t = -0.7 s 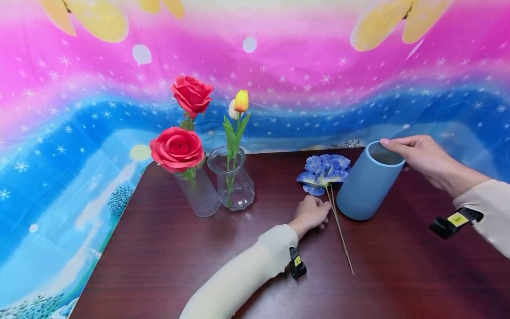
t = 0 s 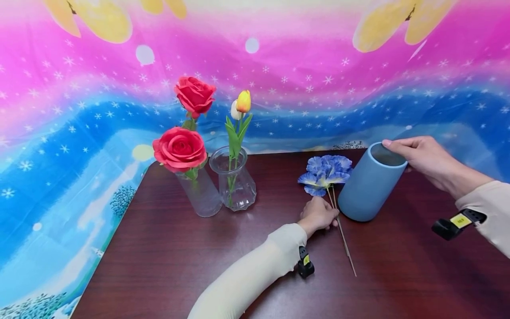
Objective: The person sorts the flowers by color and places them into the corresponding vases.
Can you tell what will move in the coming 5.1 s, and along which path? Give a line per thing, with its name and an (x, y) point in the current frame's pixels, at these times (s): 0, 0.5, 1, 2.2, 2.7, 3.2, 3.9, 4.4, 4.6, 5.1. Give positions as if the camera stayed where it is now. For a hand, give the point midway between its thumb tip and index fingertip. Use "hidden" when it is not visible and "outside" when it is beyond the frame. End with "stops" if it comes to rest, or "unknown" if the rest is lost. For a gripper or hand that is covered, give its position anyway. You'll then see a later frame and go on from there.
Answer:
blue artificial iris with long stem: (324, 177) (322, 176) (314, 166) (295, 141) (293, 130) (289, 118) (281, 95) (280, 79) (279, 71) (280, 57)
left hand: (340, 216) (342, 213) (335, 204) (327, 178) (328, 169) (329, 161) (327, 141) (329, 128) (329, 123) (334, 110)

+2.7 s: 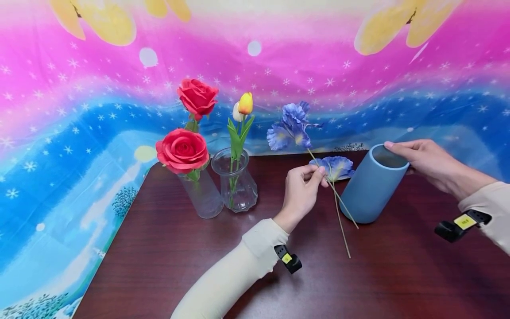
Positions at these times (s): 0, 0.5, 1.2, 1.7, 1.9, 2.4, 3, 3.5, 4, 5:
blue artificial iris with long stem: (295, 132) (291, 120) (283, 97) (281, 81) (281, 74) (282, 59) (299, 53) (320, 61) (342, 73) (380, 101)
left hand: (329, 171) (330, 163) (328, 143) (330, 130) (331, 125) (335, 112) (352, 102) (365, 110) (375, 122) (389, 145)

